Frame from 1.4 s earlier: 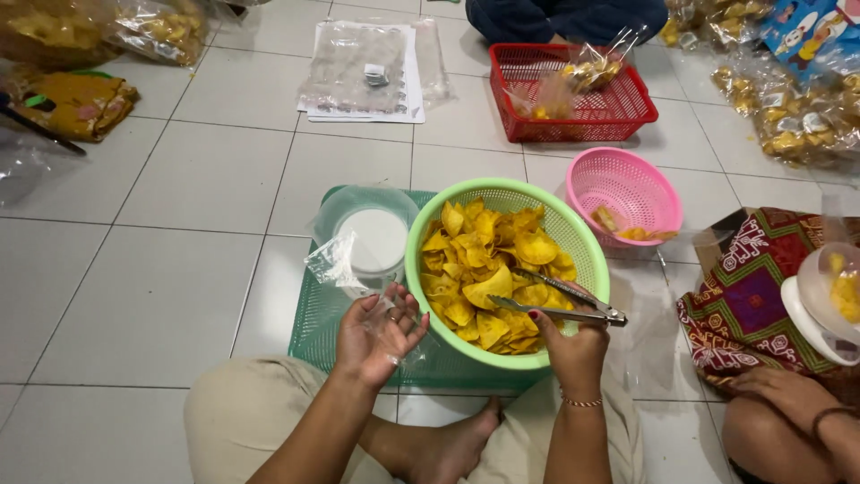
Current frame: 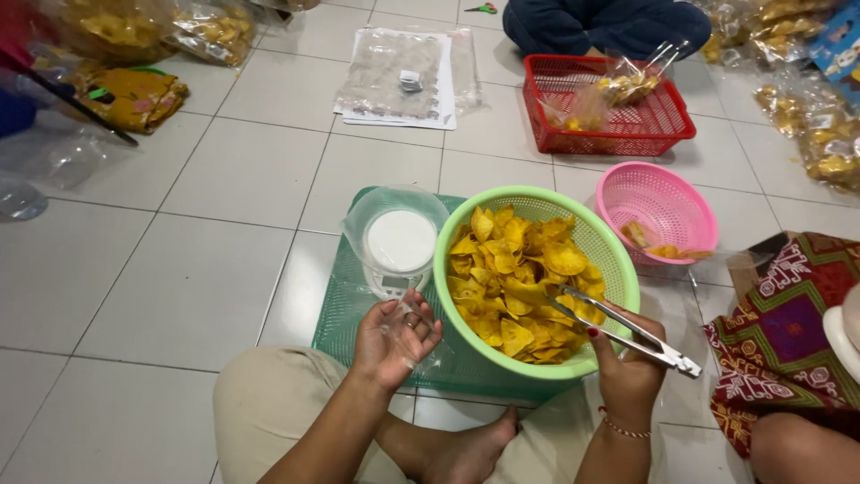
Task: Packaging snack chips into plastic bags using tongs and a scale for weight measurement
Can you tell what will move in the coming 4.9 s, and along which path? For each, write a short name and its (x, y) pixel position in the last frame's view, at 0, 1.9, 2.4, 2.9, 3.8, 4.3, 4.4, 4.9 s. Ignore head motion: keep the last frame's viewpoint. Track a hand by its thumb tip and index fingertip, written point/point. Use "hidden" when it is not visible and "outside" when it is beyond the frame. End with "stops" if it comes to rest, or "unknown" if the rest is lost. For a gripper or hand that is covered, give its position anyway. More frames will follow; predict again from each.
metal tongs: (625, 332) outside hidden hidden (606, 323) (646, 321) (654, 325) (668, 332)
clear plastic bag: (400, 327) hidden hidden (332, 285) (393, 331) (388, 333) stops
large yellow chip: (527, 293) (587, 296) (587, 296) (587, 296) (587, 296) (587, 296) (587, 296) (566, 288)
right hand: (589, 332)/(619, 314) outside unknown

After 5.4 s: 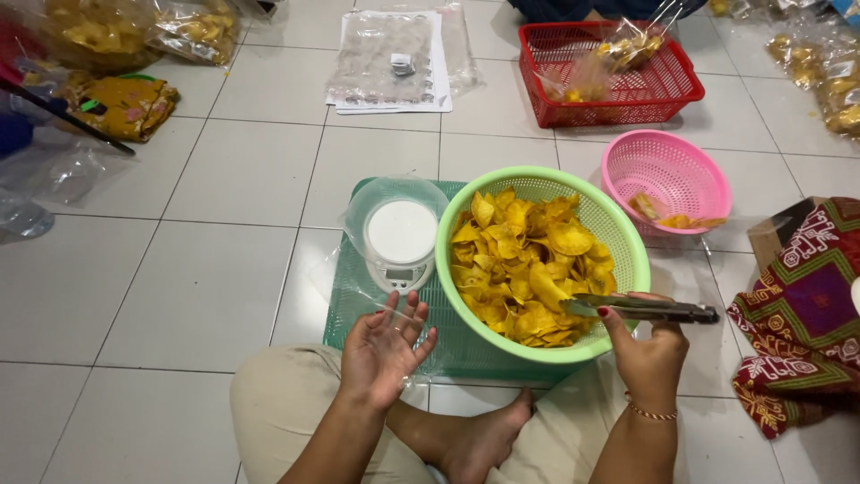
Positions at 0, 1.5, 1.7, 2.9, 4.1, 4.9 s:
metal tongs: (642, 309) (638, 311) (643, 314) (709, 386) (529, 378) (611, 385)
clear plastic bag: (382, 327) (387, 316) (386, 319) (430, 298) (468, 277) (488, 308)
large yellow chip: (547, 288) (540, 306) (535, 310) (548, 308) (471, 270) (487, 294)
left hand: (381, 314)/(396, 293) (390, 321)/(404, 299) (390, 320)/(404, 299) (423, 275)/(440, 257) (480, 293)/(504, 287) (461, 278)/(487, 267)
right hand: (603, 312)/(634, 299) (593, 310)/(617, 298) (597, 312)/(622, 298) (665, 387)/(714, 367) (497, 371)/(524, 361) (556, 374)/(592, 362)

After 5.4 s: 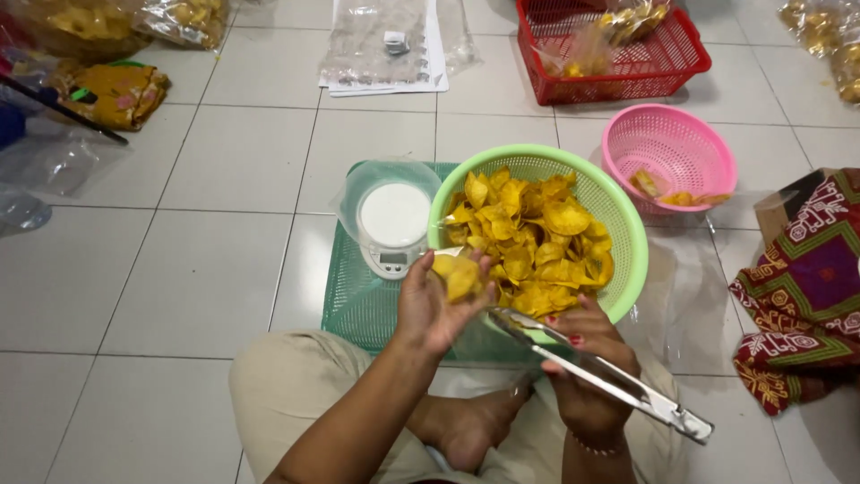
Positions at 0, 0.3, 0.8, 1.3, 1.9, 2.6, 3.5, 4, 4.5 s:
metal tongs: (602, 371) (602, 415) (524, 358) (576, 377) (609, 363) (584, 293) (536, 260) (541, 261) (608, 287)
clear plastic bag: (473, 298) (452, 294) (478, 289) (429, 286) (428, 300) (411, 316) (404, 316) stops
large yellow chip: (457, 276) (432, 260) (460, 264) (397, 255) (397, 270) (381, 291) (374, 289) stops
left hand: (429, 253)/(463, 244) (418, 250)/(432, 236) (455, 279)/(451, 241) (395, 260)/(409, 238) (390, 270)/(412, 247) (375, 294)/(391, 272) stops
right hand: (539, 370)/(579, 345) (566, 415)/(595, 399) (496, 359)/(512, 341) (534, 399)/(580, 365) (556, 361)/(597, 343) (542, 303)/(582, 272) (511, 262)/(525, 246) (510, 260)/(529, 246) (567, 283)/(592, 277)

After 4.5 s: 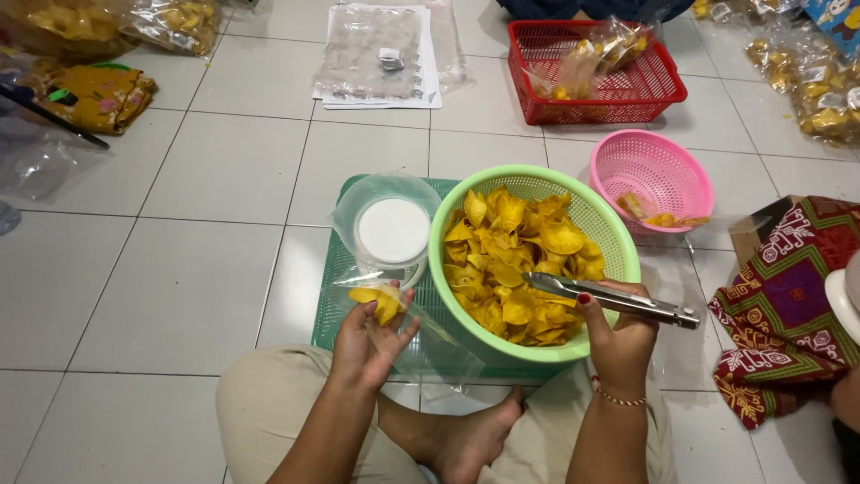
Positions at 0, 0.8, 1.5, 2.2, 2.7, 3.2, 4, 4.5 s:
metal tongs: (611, 298) (629, 314) (666, 334) (589, 328) (564, 313) (547, 309) (531, 316) (525, 316)
clear plastic bag: (407, 329) (400, 322) (407, 303) (431, 293) (436, 293) (432, 283) stops
large yellow chip: (378, 301) (374, 299) (374, 275) (401, 262) (406, 258) (408, 251) (406, 256) (398, 261)
rounded yellow chip: hidden (539, 314) (522, 310) (466, 311) (456, 308) (449, 303) (449, 308) (441, 307)
left hand: (374, 303)/(390, 282) (370, 304)/(387, 280) (357, 279)/(376, 260) (398, 271)/(415, 248) (426, 284)/(411, 244) (434, 285)/(419, 243) (434, 286)/(429, 253) (419, 277)/(404, 247)
right hand: (572, 295)/(595, 289) (591, 326)/(606, 297) (644, 336)/(653, 318) (569, 333)/(580, 319) (557, 317)/(557, 310) (549, 313)/(541, 304) (528, 323)/(531, 313) (520, 321)/(520, 311)

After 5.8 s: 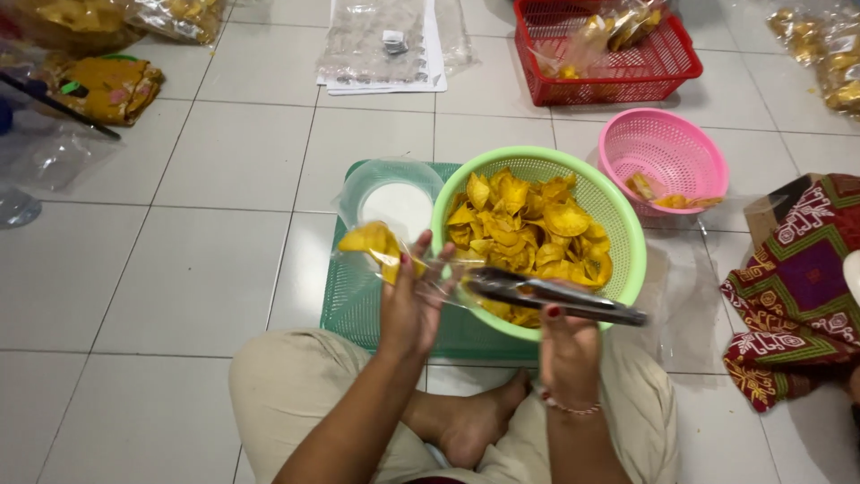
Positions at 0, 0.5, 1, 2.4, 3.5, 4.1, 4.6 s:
metal tongs: (555, 297) (561, 335) (589, 363) (641, 346) (584, 297) (624, 296) (610, 309)
clear plastic bag: (410, 265) (421, 281) (446, 309) (423, 306) (433, 316) (419, 317) (415, 316)
large yellow chip: (370, 242) (383, 244) (407, 267) (374, 265) (383, 274) (365, 279) (363, 278)
rounded yellow chip: (398, 266) (399, 267) (426, 298) (397, 288) (406, 296) (393, 301) (390, 300)
left hand: (408, 255)/(410, 237) (416, 268)/(428, 255) (387, 261)/(410, 243) (349, 252)/(380, 240) (355, 254)/(386, 252) (321, 264)/(374, 256) (328, 267)/(371, 257)
right hand: (548, 311)/(555, 284) (520, 347)/(550, 319) (537, 362)/(567, 340) (593, 367)/(630, 324) (545, 308)/(574, 280) (587, 294)/(612, 288) (572, 318)/(599, 289)

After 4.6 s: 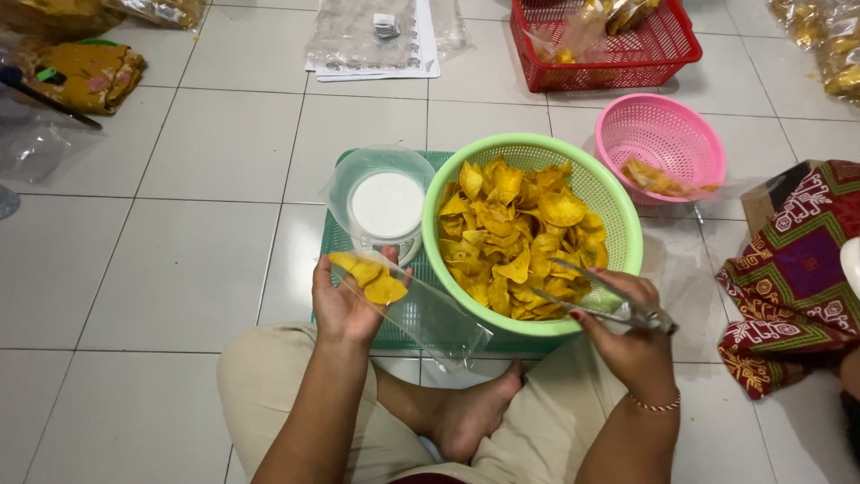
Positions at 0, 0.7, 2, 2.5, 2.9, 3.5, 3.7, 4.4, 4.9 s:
metal tongs: (607, 297) (578, 303) (621, 290) (636, 292) (641, 293) (630, 290) (628, 288) (604, 279) (592, 278)
right hand: (569, 307)/(596, 277) (550, 313)/(564, 283) (588, 284)/(612, 277) (614, 288)/(629, 280) (630, 290)/(639, 280) (617, 287)/(629, 278) (613, 285)/(625, 275) (565, 287)/(609, 254) (554, 286)/(590, 262)

